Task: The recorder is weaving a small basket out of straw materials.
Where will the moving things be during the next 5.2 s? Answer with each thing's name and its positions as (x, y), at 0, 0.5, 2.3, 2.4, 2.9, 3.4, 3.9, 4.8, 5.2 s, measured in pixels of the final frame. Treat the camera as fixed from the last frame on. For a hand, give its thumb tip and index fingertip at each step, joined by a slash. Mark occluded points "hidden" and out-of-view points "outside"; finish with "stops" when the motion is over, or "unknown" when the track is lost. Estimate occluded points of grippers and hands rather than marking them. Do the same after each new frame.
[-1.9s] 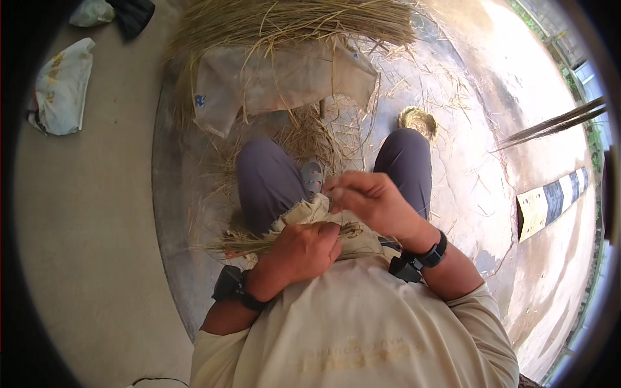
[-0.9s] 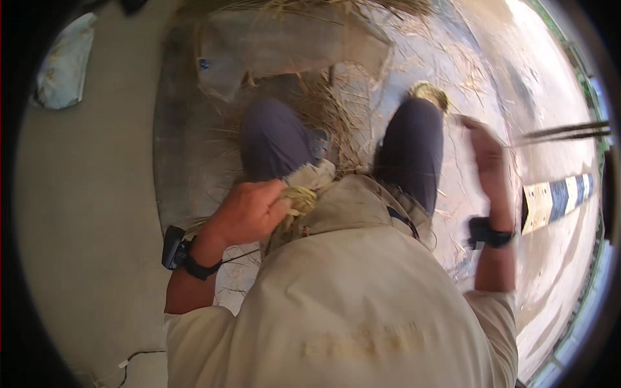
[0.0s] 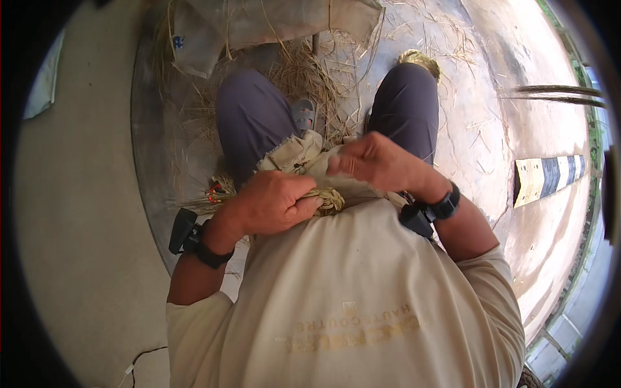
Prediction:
coiled straw basket base with loose stalks: (326, 202) (332, 203) (296, 148) (297, 148) (297, 137) (309, 137) (331, 163) (152, 147) (325, 189)
metal needle with thread: (344, 173) (335, 183) (316, 163) (316, 164) (312, 157) (308, 150) (309, 78) (555, 115) (512, 105)
left hand: (315, 201)/(301, 197) (319, 199)/(321, 190) (283, 146)/(280, 147) (283, 147)/(280, 148) (293, 149)/(283, 147) (295, 151)/(288, 144) (323, 177)/(318, 168) (147, 152)/(141, 153) (311, 189)/(298, 183)
right hand: (329, 164)/(341, 178) (348, 210)/(363, 205) (336, 175)/(330, 174) (335, 177)/(330, 177) (315, 169)/(318, 168) (316, 166)/(324, 171) (311, 104)/(324, 114) (549, 123)/(548, 123) (358, 157)/(340, 130)

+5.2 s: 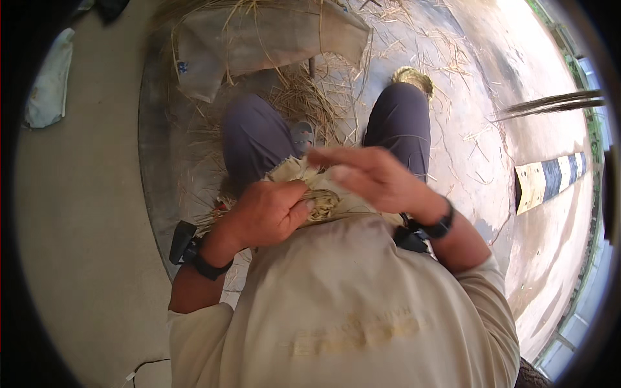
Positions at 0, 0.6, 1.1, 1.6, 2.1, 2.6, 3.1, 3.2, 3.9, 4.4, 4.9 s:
coiled straw basket base with loose stalks: (320, 205) (323, 211) (325, 212) (349, 210) (339, 198) (314, 172) (318, 170) (316, 167) (330, 167) (343, 191) (285, 173)
metal needle with thread: (500, 112) (355, 120) (328, 188) (403, 120) (326, 272) (405, 138) (332, 186) (331, 185) hidden hidden hidden
left hand: (307, 205)/(295, 199) (315, 211)/(299, 209) (310, 212)/(310, 202) (337, 205)/(331, 200) (325, 202)/(327, 202) (301, 171)/(297, 177) (309, 170)/(301, 174) (308, 170)/(299, 174) (313, 179)/(305, 182) (331, 200)/(320, 199) (270, 184)/(259, 185)
right hand: (348, 174)/(332, 148) (354, 133)/(343, 157) (339, 213)/(346, 206) (384, 151)/(373, 159) (334, 262)/(323, 257) (417, 168)/(409, 169) (349, 208)/(340, 205) (347, 203)/(334, 203) (334, 194)/(333, 193) (321, 141)/(323, 142) (468, 112)/(456, 112)

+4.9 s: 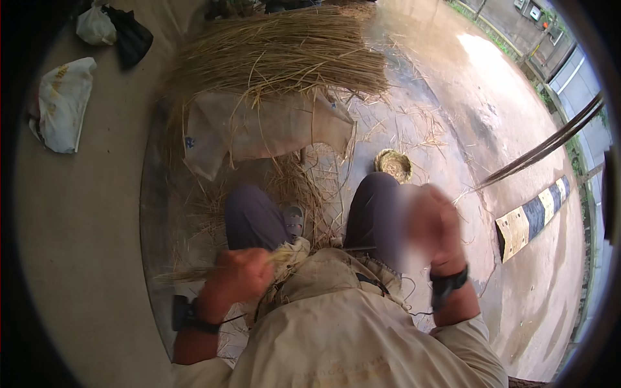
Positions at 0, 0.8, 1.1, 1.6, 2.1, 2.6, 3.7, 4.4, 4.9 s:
coiled straw basket base with loose stalks: (282, 256) (313, 281) (313, 287) (320, 285) (395, 191) (422, 182) (432, 193) (438, 191) (439, 191)
left hand: (270, 264)/(261, 265) (302, 280)/(292, 276) (302, 285)/(292, 283) (308, 283)/(299, 280) (244, 196)/(238, 165) (290, 132)/(289, 115) (310, 56)/(310, 56) (287, 88)/(293, 76) (301, 87)/(304, 69)
right hand: (427, 198)/(417, 200) (332, 255)/(319, 249) (354, 272)/(352, 274) (323, 265)/(329, 269) (406, 182)/(402, 197) (433, 185)/(422, 193) (444, 195)/(434, 199) (450, 192)/(440, 199) (451, 193)/(441, 199)

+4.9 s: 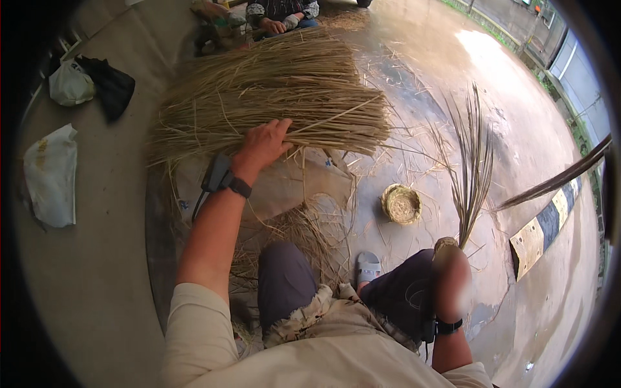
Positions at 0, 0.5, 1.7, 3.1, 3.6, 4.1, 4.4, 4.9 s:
coiled straw basket base with loose stalks: (446, 248) (444, 249) (443, 247) (422, 269) (436, 262) (435, 271) (435, 268) (431, 256)
small bunch of straw stalks: (262, 141) (266, 140) (269, 137) (292, 303) (291, 236) (345, 194) (362, 185) (195, 224)
left hand: (289, 142)/(290, 120) (281, 140)/(293, 124) (292, 137)/(296, 123) (307, 301)/(306, 298) (350, 215)/(345, 214) (353, 192)/(350, 195) (371, 183)/(365, 189) (84, 152)/(102, 136)
right hand: (458, 252)/(448, 257) (457, 252)/(447, 258) (456, 251)/(445, 255) (428, 271)/(431, 270) (450, 266)/(439, 269) (449, 274)/(440, 273) (449, 271)/(442, 268) (444, 262)/(434, 263)

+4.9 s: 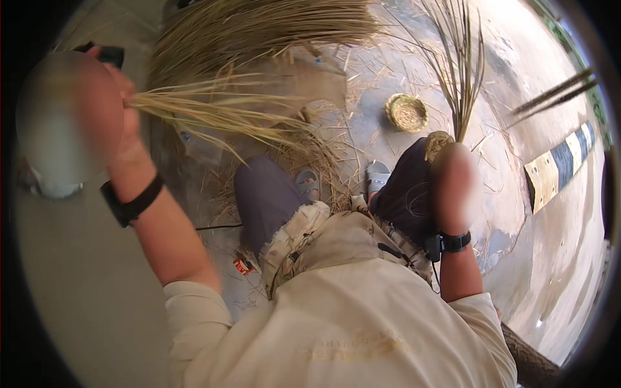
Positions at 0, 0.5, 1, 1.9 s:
coiled straw basket base with loose stalks: (440, 145) (419, 162) (376, 182) (362, 189)
small bunch of straw stalks: (184, 105) (246, 225) (296, 219) (305, 222)
left hand: (90, 58)/(105, 48) (266, 218)/(260, 209) (306, 214)/(302, 210) (335, 214)/(337, 194)
right hand: (454, 151)/(444, 154) (431, 169)/(435, 168) (378, 188)/(385, 184) (371, 186)/(376, 196)

